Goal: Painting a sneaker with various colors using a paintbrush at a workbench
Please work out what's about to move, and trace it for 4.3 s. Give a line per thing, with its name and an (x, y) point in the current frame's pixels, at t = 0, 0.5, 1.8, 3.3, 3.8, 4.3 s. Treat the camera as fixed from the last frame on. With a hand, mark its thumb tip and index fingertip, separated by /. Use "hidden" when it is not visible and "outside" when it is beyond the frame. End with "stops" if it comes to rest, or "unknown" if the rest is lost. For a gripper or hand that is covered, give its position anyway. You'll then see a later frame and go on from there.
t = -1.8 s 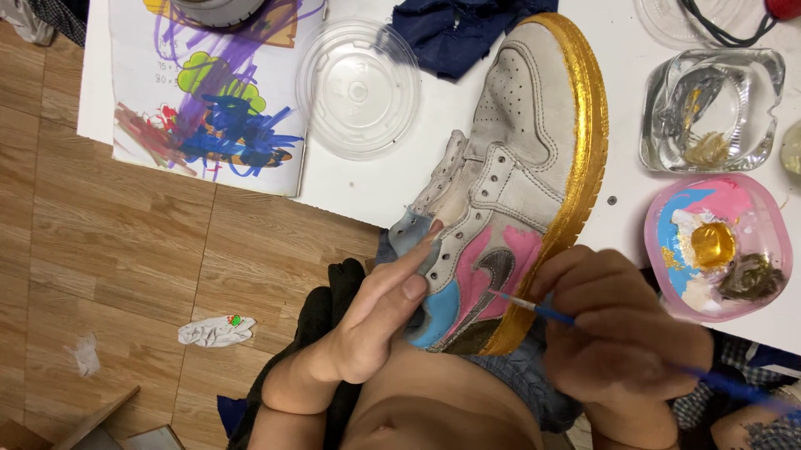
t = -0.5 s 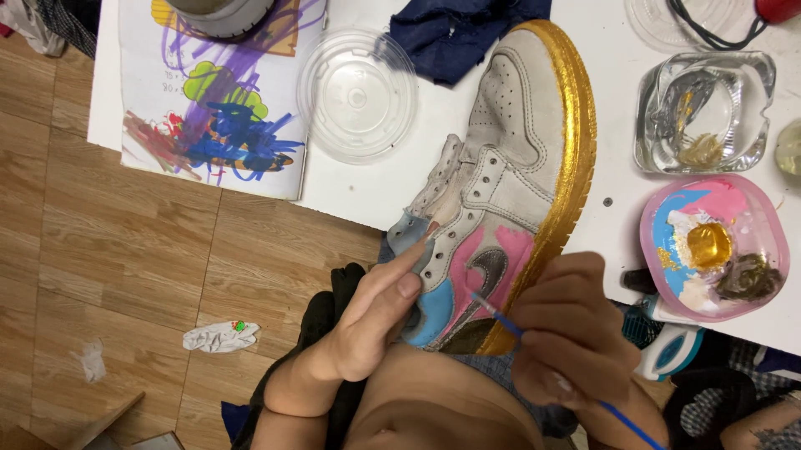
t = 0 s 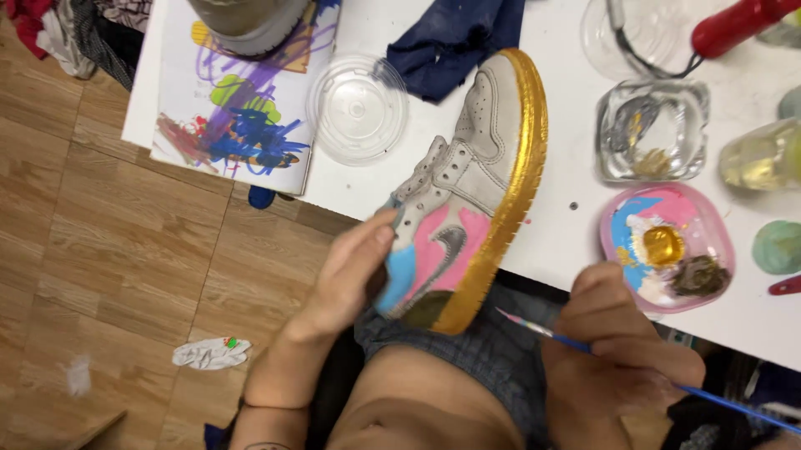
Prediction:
painted sneaker with gold sole: (469, 206) (471, 328) (673, 149) (523, 395) (548, 358) (527, 330)
blue paintbrush: (645, 371) (800, 434) hidden outside (798, 266) outside
left hand: (388, 230)/(414, 216) (416, 273)/(448, 258) (587, 238)/(557, 154) (505, 409)/(523, 314) (528, 377)/(524, 250) (514, 316)/(530, 224)
right hand: (606, 355)/(598, 350) outside outside outside/(794, 335) (760, 245)/(739, 247) outside/(778, 261)

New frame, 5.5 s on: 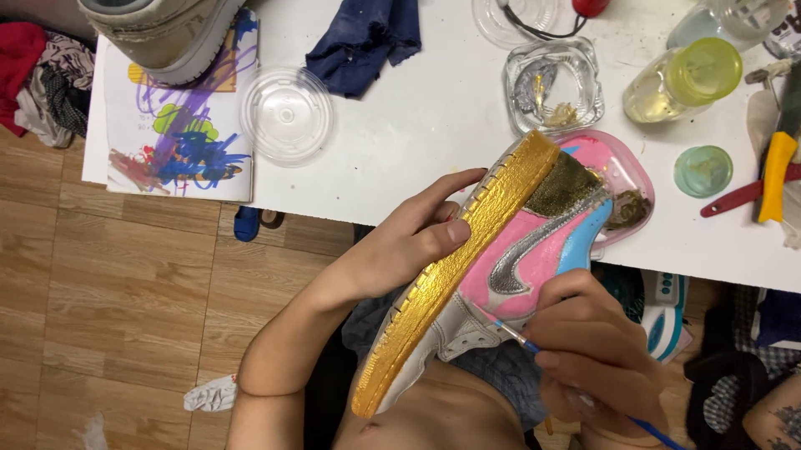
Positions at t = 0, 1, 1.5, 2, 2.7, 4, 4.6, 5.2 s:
painted sneaker with gold sole: (482, 269) (470, 268) (470, 265) (462, 265) (449, 260) (481, 263) (474, 261) (473, 260)
blue paintbrush: (586, 385) (530, 368) (543, 365) (557, 370) (671, 159) (595, 351) (578, 350) (578, 346)
left hand: (466, 228)/(489, 176) (451, 229)/(477, 176) (450, 229)/(474, 174) (443, 232)/(464, 172) (429, 225)/(449, 171) (470, 229)/(483, 173) (462, 237)/(474, 170) (461, 239)/(469, 169)
right hand: (550, 386)/(543, 360) (520, 379)/(510, 352) (528, 380)/(513, 353) (597, 394)/(526, 359) (626, 154)/(617, 159) (568, 347)/(543, 329) (551, 346)/(532, 328) (549, 343)/(529, 325)

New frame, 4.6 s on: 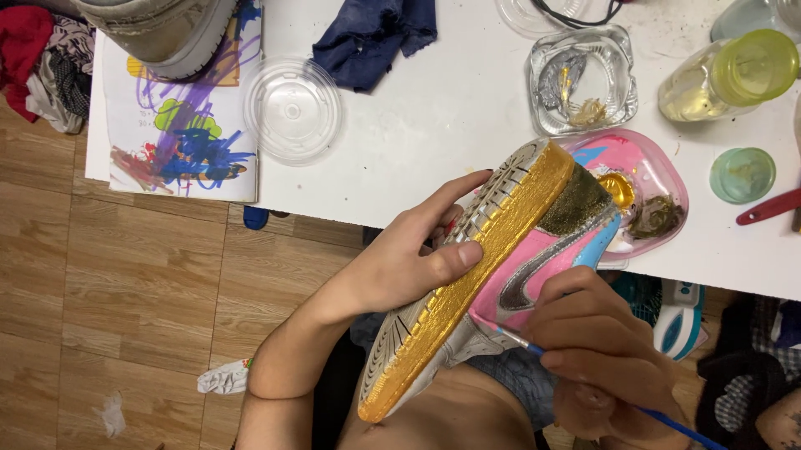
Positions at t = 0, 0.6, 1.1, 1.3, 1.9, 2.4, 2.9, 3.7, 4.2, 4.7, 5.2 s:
painted sneaker with gold sole: (488, 275) (487, 274) (483, 273) (483, 273) (482, 273) (482, 273) (482, 274) (481, 275) (478, 274) (465, 274) (468, 276)
blue paintbrush: (603, 387) (603, 383) (612, 376) (624, 376) (616, 381) (610, 382) (580, 383) (610, 382) (648, 376) outside (796, 168)
left hand: (475, 250)/(490, 175) (474, 253)/(484, 174) (472, 256)/(481, 171) (474, 256)/(480, 170) (472, 255)/(479, 170) (472, 255)/(480, 172) (472, 251)/(484, 175) (470, 245)/(485, 178) (469, 238)/(487, 178) (454, 229)/(480, 182) (457, 231)/(485, 182)
right hand: (573, 382)/(551, 357) (570, 378)/(548, 353) (568, 367)/(545, 348) (582, 370)/(550, 345) (572, 372)/(545, 348) (568, 373)/(543, 354) (573, 391)/(533, 358) (576, 382)/(543, 354) (575, 355)/(538, 344) (794, 207)/(783, 204) (720, 152)/(708, 159)

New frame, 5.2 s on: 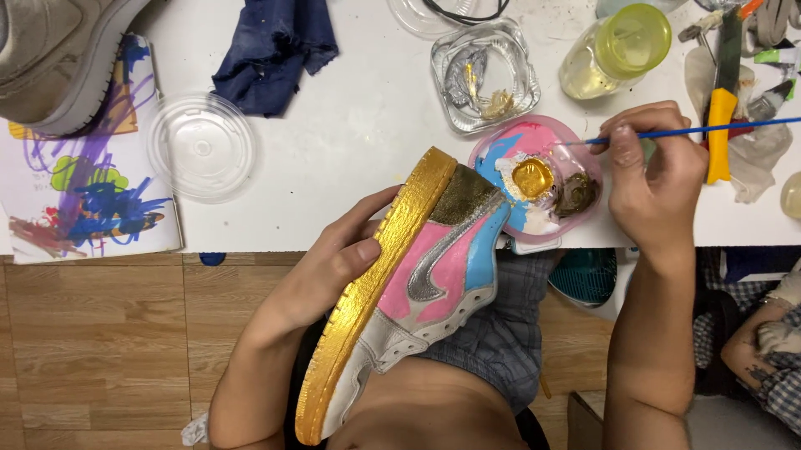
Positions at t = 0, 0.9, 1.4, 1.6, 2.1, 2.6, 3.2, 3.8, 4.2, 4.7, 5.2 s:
painted sneaker with gold sole: (403, 288) (423, 286) (420, 288) stops
blue paintbrush: (678, 132) (588, 354) (560, 376) (551, 372) (570, 363) (569, 364) (561, 362) (569, 360) (561, 305) (554, 294) (556, 314)
left hand: (379, 247)/(408, 190) (410, 231)/(429, 190) (405, 234)/(429, 194) (404, 235)/(427, 194) stops
right hand: (614, 127)/(607, 134) (537, 353)/(508, 340) (514, 369)/(489, 357) (510, 368)/(490, 355) (521, 361)/(495, 349) (518, 362)/(492, 349) (515, 366)/(489, 352) (515, 362)/(492, 351) (516, 318)/(497, 314) (478, 299)/(469, 311) (490, 308)/(481, 312)

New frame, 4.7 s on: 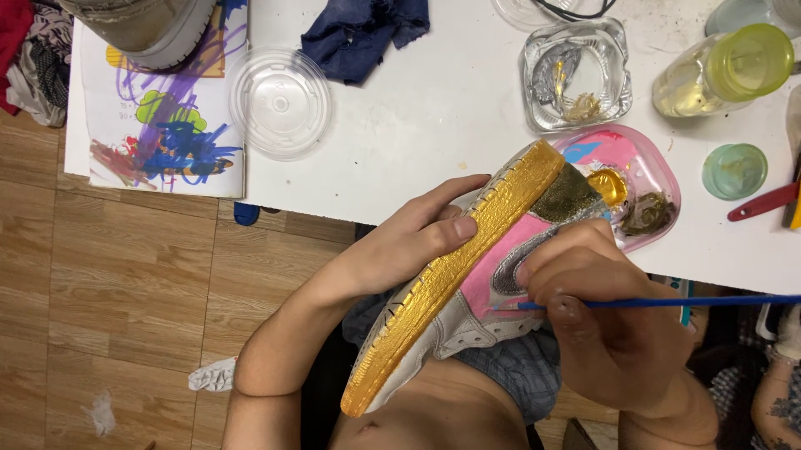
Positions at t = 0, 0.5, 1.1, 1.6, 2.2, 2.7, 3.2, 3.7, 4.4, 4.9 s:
painted sneaker with gold sole: (473, 275) (472, 274) (471, 275) (470, 277) (469, 276) (468, 277) (469, 277) (424, 254) (461, 224) (477, 235)
blue paintbrush: (651, 302) (649, 323) (639, 371) (640, 388) (642, 388) (636, 390) (718, 311) (730, 162) outside (714, 314)
left hand: (471, 221)/(490, 181) (471, 224)/(492, 183) (469, 224)/(492, 182) (471, 224)/(495, 184) (471, 225)/(496, 185) (470, 224)/(495, 186) (456, 226)/(485, 183) (374, 246)/(401, 201) (432, 257)/(421, 207) (455, 269)/(444, 206)
right hand: (564, 293)/(544, 305) (575, 304)/(557, 308) (566, 344)/(540, 335) (572, 373)/(538, 355) (565, 369)/(544, 358) (560, 369)/(538, 353) (795, 333)/(683, 300) (669, 147)/(666, 156) outside (678, 306)/(628, 292)

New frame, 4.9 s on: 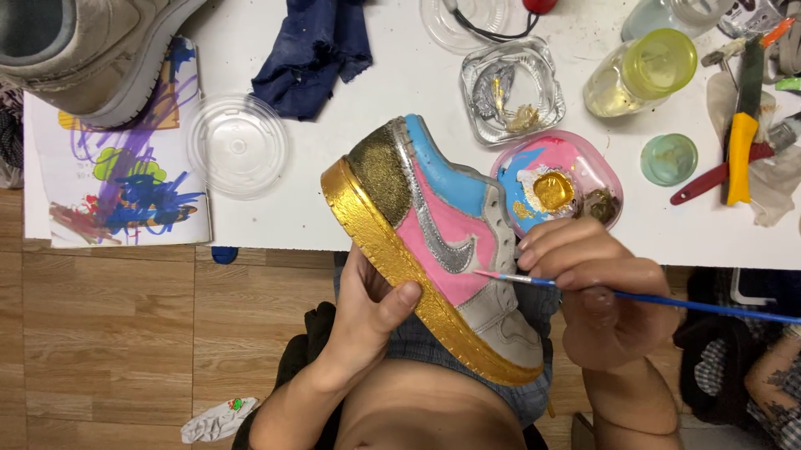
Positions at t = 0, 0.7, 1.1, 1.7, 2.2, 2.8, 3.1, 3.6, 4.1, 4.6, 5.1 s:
painted sneaker with gold sole: (434, 250) (430, 256) (428, 255) (422, 254) stops
blue paintbrush: (638, 297) (634, 324) (634, 325) (621, 369) (631, 344) (630, 297) (630, 304) (592, 370) (581, 372) (625, 347) (625, 342)
left hand: (414, 286)/(402, 225) (409, 297)/(401, 238) (408, 302)/(398, 237) (404, 308)/(389, 249) (400, 308)/(384, 248) (400, 305)/(390, 244) (399, 306)/(395, 241) (400, 307)/(392, 245) (399, 310)/(383, 248) stops
right hand: (605, 295)/(569, 286) (599, 321)/(558, 309) (595, 322)/(556, 314) (565, 347)/(538, 336) (581, 335)/(548, 330) (578, 297)/(553, 298) (586, 300)/(554, 296) (560, 356)/(531, 342) (540, 356)/(512, 339) (561, 329)/(536, 329) (566, 314)/(544, 310)

